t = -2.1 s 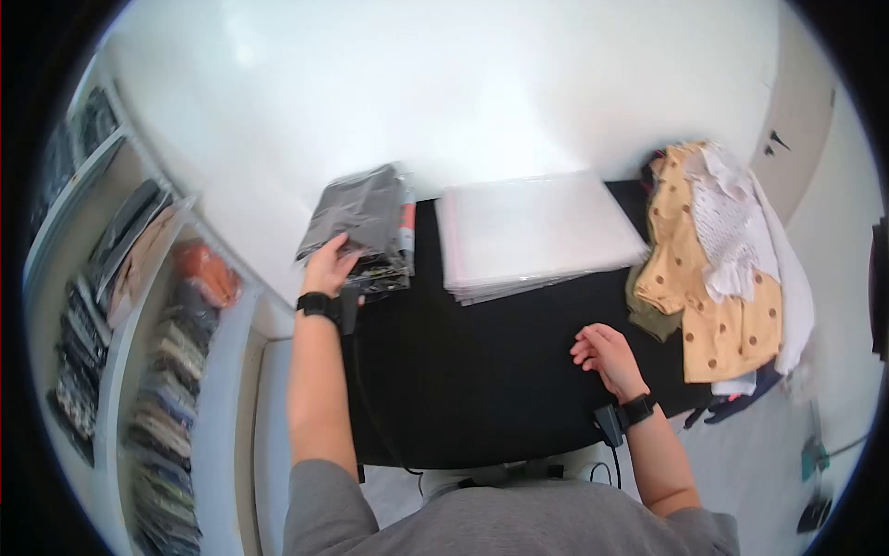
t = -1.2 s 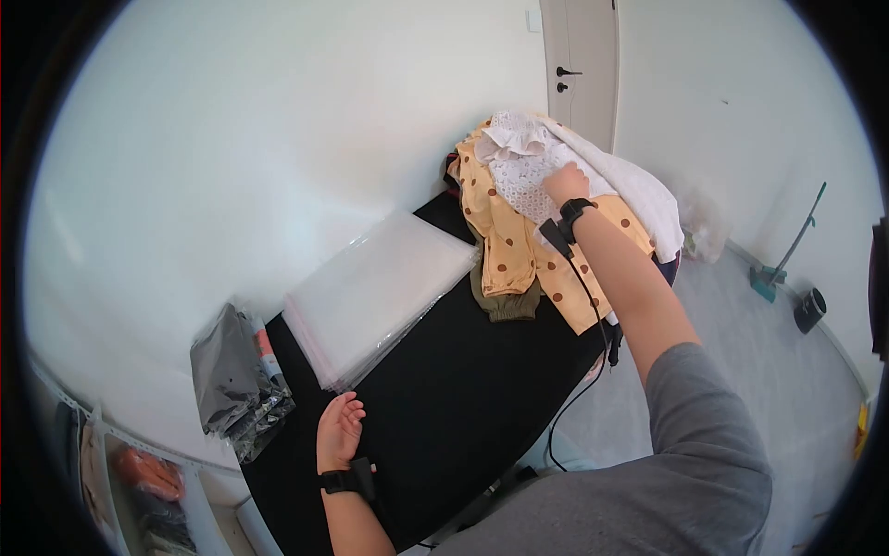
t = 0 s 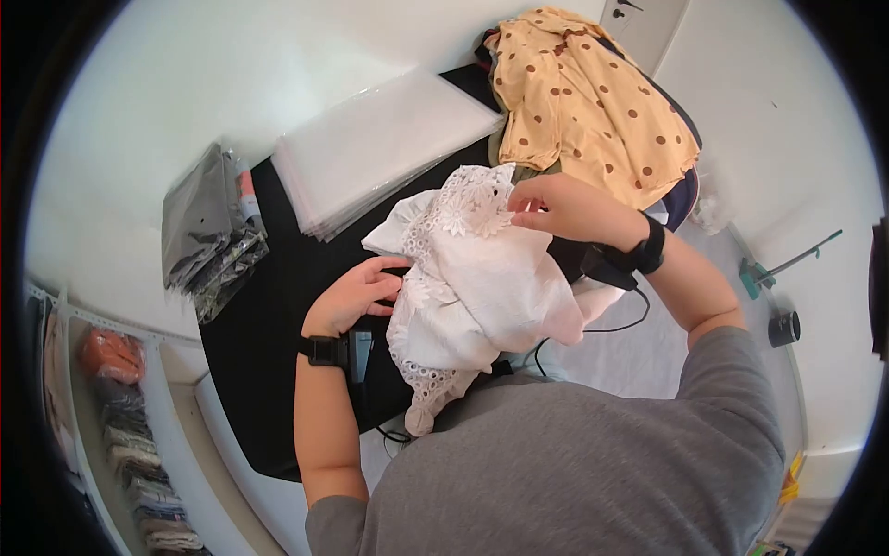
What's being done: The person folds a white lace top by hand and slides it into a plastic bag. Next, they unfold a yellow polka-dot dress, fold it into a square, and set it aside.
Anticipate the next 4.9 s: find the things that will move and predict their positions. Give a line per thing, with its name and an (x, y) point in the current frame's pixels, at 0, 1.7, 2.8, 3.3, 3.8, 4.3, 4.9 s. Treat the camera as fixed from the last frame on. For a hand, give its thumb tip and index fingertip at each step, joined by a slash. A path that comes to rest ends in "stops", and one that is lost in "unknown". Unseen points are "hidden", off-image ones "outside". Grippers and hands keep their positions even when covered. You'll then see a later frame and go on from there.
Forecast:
white lace top: (469, 278) (366, 185) (431, 242) (407, 258) (406, 256) (415, 251) (403, 263)
right hand: (515, 234)/(510, 221) (645, 258)/(651, 191) (617, 208)/(611, 205) (435, 140)/(452, 131) (471, 107)/(479, 109) (448, 87)/(461, 92) (427, 111)/(436, 105)

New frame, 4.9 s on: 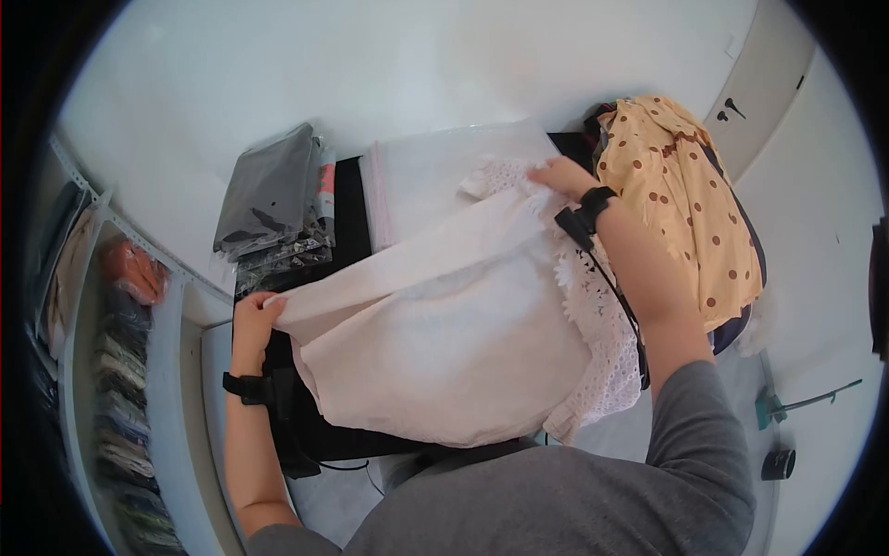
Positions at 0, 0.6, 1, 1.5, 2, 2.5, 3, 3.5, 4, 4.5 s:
white lace top: (458, 317) (480, 357) (487, 384) (480, 398) (590, 423) (485, 314) (456, 302) (453, 316) (502, 320) (469, 332)
left hand: (281, 301)/(278, 298) (193, 309)/(199, 300) (302, 406)/(301, 402) (253, 431)/(249, 425) (56, 356)/(59, 329) (132, 166)/(127, 155) (272, 214)/(270, 213) (288, 258)/(284, 252) (271, 408)/(269, 418) (342, 456)/(335, 449)
right hand: (530, 177)/(539, 171) (693, 289)/(686, 259) (659, 335)/(662, 311) (631, 353)/(628, 316) (848, 287)/(852, 257) (741, 99)/(736, 68) (562, 153)/(553, 137) (530, 181)/(526, 166) (678, 315)/(672, 311) (626, 395)/(619, 380)

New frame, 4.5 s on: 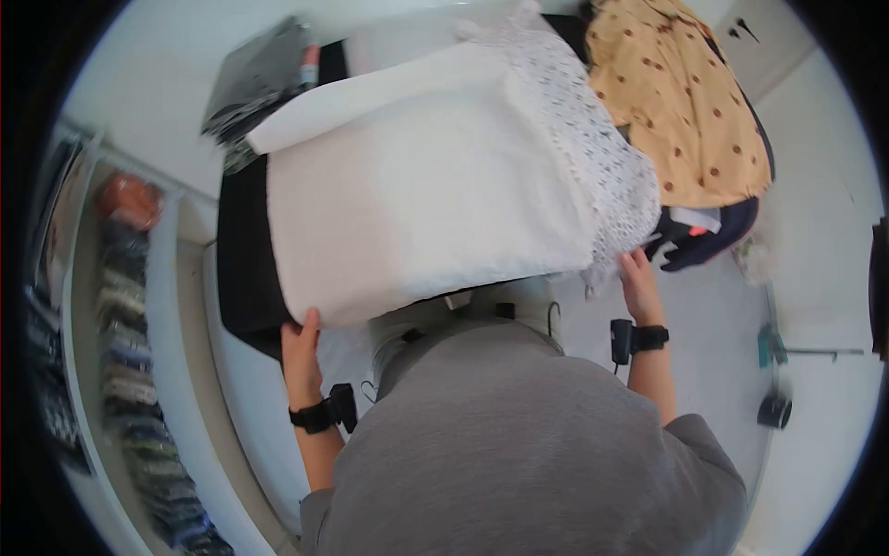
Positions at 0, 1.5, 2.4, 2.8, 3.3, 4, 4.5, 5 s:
white lace top: (444, 174) (434, 168) (411, 170) (439, 162) (428, 172) (446, 185) stops
left hand: (309, 311)/(307, 309) (247, 269)/(253, 251) (267, 235)/(259, 234) (236, 166)/(234, 153) (278, 159)/(279, 138) (242, 224)/(245, 210) (263, 264)/(268, 248) (271, 269)/(275, 255)
right hand: (622, 254)/(614, 240) (636, 148)/(620, 140) (638, 169)/(648, 165) (606, 62)/(611, 53) (505, 48)/(487, 21) (618, 110)/(604, 93) (606, 185)/(594, 163) (587, 81)/(596, 82)

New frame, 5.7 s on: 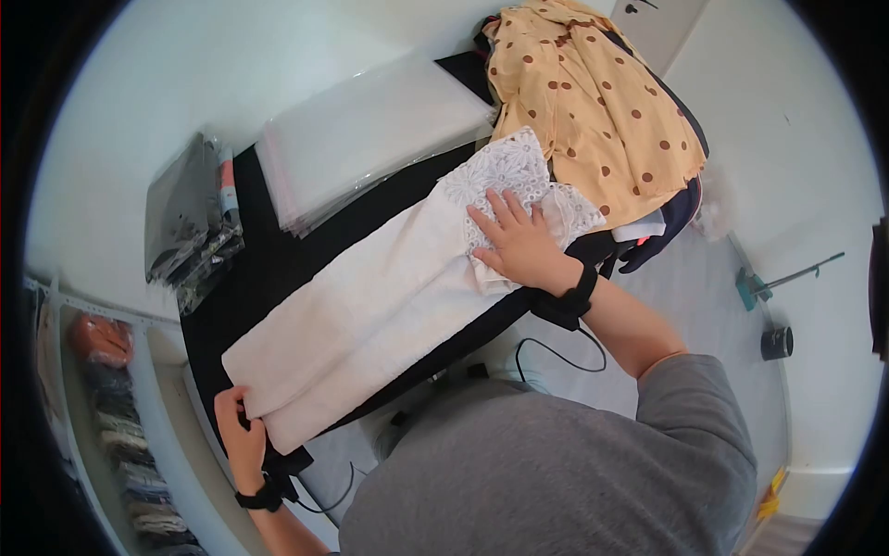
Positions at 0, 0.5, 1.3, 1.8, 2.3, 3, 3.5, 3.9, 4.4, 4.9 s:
white lace top: (410, 292) (403, 289) (364, 306) (351, 313) (350, 310) (398, 271) (391, 284) (404, 280) (411, 264) (480, 237)
left hand: (249, 411)/(245, 399) (262, 381)/(250, 375) (223, 371)/(208, 342) (231, 394)/(213, 399) (209, 365)/(211, 348) (336, 321)/(317, 294) (279, 378)/(270, 365) (291, 349)/(281, 338) (316, 290)/(323, 268) (472, 236)/(467, 201)
right hand: (478, 254)/(473, 210) (480, 253)/(472, 209) (460, 206)/(454, 167) (402, 324)/(386, 285) (404, 323)/(389, 283) (404, 319)/(392, 280) (367, 310)/(349, 268) (386, 299)/(367, 263) (391, 310)/(379, 290) (501, 227)/(455, 226)

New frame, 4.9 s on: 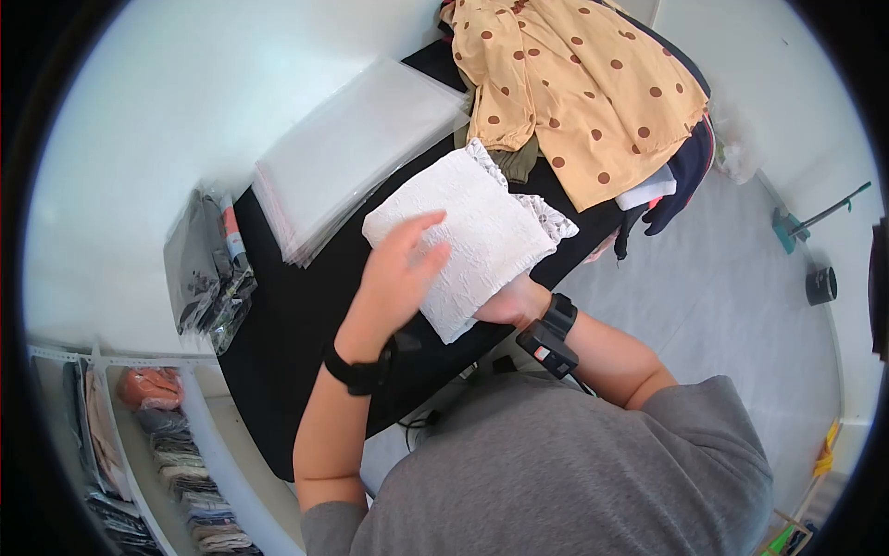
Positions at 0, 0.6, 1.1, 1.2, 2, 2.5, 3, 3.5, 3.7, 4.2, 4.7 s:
white lace top: (465, 236) (460, 232) (467, 230) (468, 237) (464, 237) (433, 178) (426, 280) (418, 279) (405, 293) (385, 285) (399, 292)
left hand: (444, 244)/(437, 206) (482, 296)/(468, 249) (438, 277)/(424, 228) (459, 278)/(445, 229) (400, 222)/(410, 217) (409, 293)/(399, 246) (432, 375)/(433, 320) (428, 351)/(426, 312) (418, 359)/(414, 323) (342, 319)/(352, 300) (356, 324)/(362, 306)
right hand: (483, 224)/(435, 232) (517, 203)/(519, 207) (493, 186)/(495, 184) (499, 190)/(502, 186) (493, 255)/(479, 213) (445, 251)/(434, 202) (506, 323)/(479, 282) (494, 308)/(459, 292) (473, 274)/(436, 273) (378, 255)/(355, 251) (408, 278)/(392, 276)

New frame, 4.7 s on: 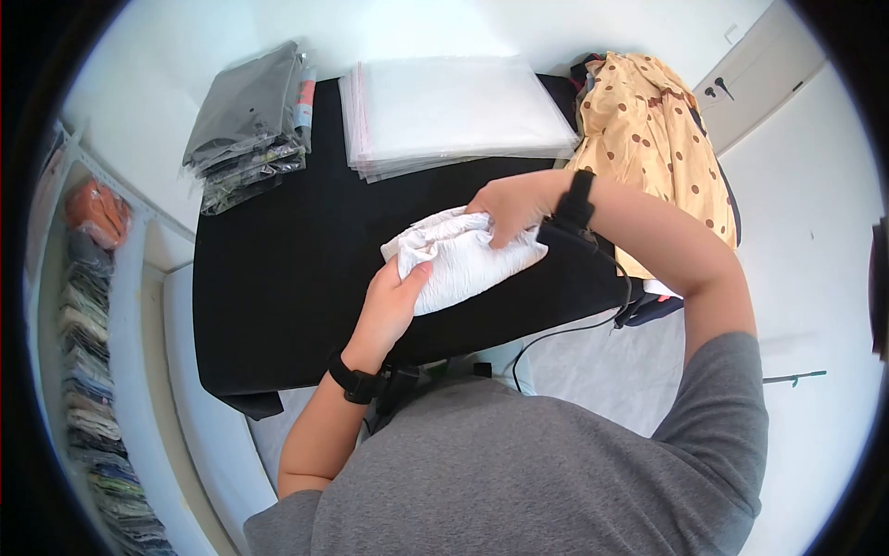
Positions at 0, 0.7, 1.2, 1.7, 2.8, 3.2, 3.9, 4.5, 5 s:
white lace top: (463, 257) (602, 253) (597, 249) (592, 249) (592, 251) (592, 252) (519, 253) (531, 179) (530, 160)
clear plastic bag: (451, 111) (466, 106) (473, 103) (492, 108) (456, 184) (457, 189) (471, 184) (482, 177) (501, 152)
left hand: (425, 263)/(431, 250) (386, 157)/(386, 143) (387, 142)/(382, 148) (440, 168)/(431, 171) (437, 299)/(444, 263) (434, 292)/(437, 255) (423, 248)/(466, 187) (519, 270)/(576, 226) (506, 264)/(567, 226)
right hand: (500, 249)/(474, 240) (613, 275)/(595, 256) (606, 274)/(587, 254) (604, 275)/(582, 255) (603, 278)/(584, 258) (604, 279)/(584, 259) (556, 313)/(557, 286) (529, 227)/(538, 203) (544, 207)/(554, 192)

